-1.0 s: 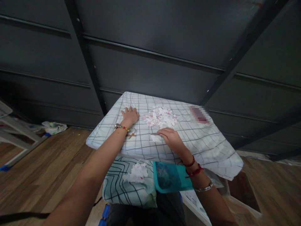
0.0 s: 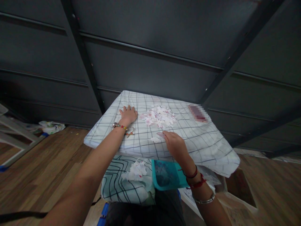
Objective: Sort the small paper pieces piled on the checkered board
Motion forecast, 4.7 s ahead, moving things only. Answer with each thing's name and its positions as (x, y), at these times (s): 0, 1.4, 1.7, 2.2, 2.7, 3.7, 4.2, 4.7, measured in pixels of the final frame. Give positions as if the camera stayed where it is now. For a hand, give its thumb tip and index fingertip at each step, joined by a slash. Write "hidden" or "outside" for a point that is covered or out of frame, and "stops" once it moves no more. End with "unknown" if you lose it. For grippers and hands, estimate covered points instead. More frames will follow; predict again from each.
small translucent plastic scraper: (161, 134) (152, 140) (170, 124) (172, 118) (171, 122) (170, 122) (170, 123) (173, 121)
right hand: (165, 136)/(162, 136) (158, 141)/(153, 140) (176, 124)/(172, 123) (177, 117)/(173, 117) (174, 122)/(171, 123) (174, 122)/(170, 123) (174, 122)/(171, 123) (176, 121)/(173, 121)

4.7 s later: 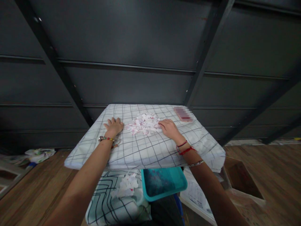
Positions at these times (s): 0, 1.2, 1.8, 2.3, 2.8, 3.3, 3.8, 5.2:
small translucent plastic scraper: (158, 126) (156, 130) (155, 128) (154, 128) (154, 129) (154, 129) (154, 130) (157, 132)

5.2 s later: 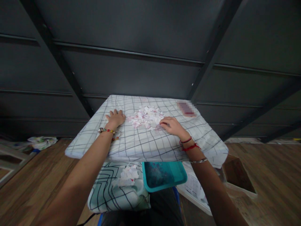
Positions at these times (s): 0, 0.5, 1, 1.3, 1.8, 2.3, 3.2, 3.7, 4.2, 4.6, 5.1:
small translucent plastic scraper: (159, 126) (158, 126) (156, 127) (156, 127) (156, 127) (156, 128) (158, 126) (155, 129) (156, 132) (157, 135) (162, 135)
right hand: (161, 124)/(159, 126) (160, 124)/(158, 126) (158, 125)/(156, 126) (158, 125)/(156, 126) (158, 125)/(156, 127) (158, 126)/(156, 129) (160, 124)/(158, 126) (159, 126)/(157, 128) (159, 129)/(156, 131) (158, 132)/(157, 135) (166, 133)/(163, 134)

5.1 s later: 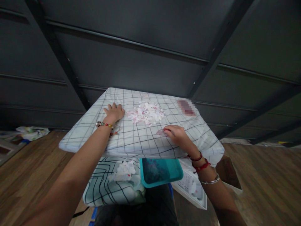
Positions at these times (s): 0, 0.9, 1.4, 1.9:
small translucent plastic scraper: (161, 132) (158, 145) (162, 149) (165, 128)
right hand: (166, 130)/(163, 132) (162, 143)/(160, 146) (167, 148)/(164, 149) (169, 126)/(166, 127)

